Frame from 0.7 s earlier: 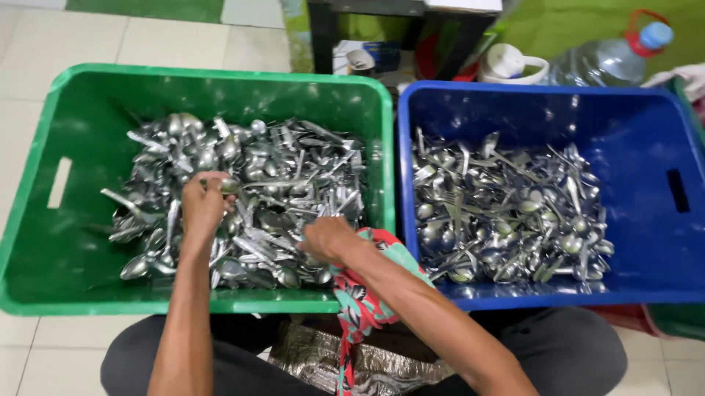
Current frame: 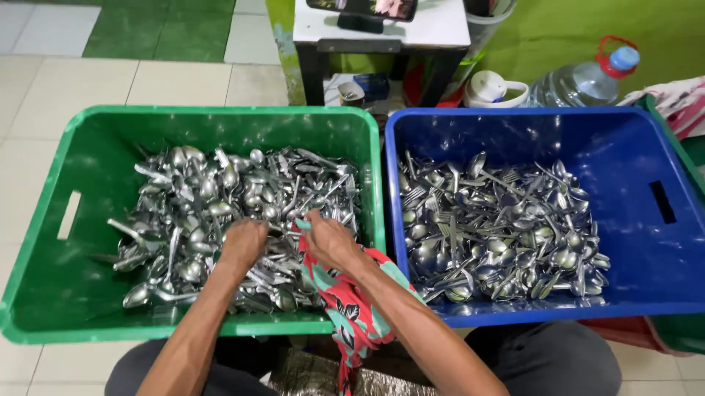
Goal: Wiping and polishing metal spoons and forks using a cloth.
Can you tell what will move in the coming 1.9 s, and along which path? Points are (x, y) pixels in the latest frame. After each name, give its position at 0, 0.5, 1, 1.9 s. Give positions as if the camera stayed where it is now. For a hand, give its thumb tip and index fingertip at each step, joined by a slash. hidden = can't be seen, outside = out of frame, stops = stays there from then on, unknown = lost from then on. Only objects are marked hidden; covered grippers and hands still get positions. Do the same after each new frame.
metal spoon: (280, 229) (270, 225) (287, 214) (276, 207)
left hand: (259, 240)/(260, 238) (270, 230)/(274, 230) (270, 228)/(278, 231) (290, 216)/(290, 226)
right hand: (310, 240)/(306, 230) (290, 232)/(290, 225) (316, 211)/(317, 204) (293, 236)/(299, 232)

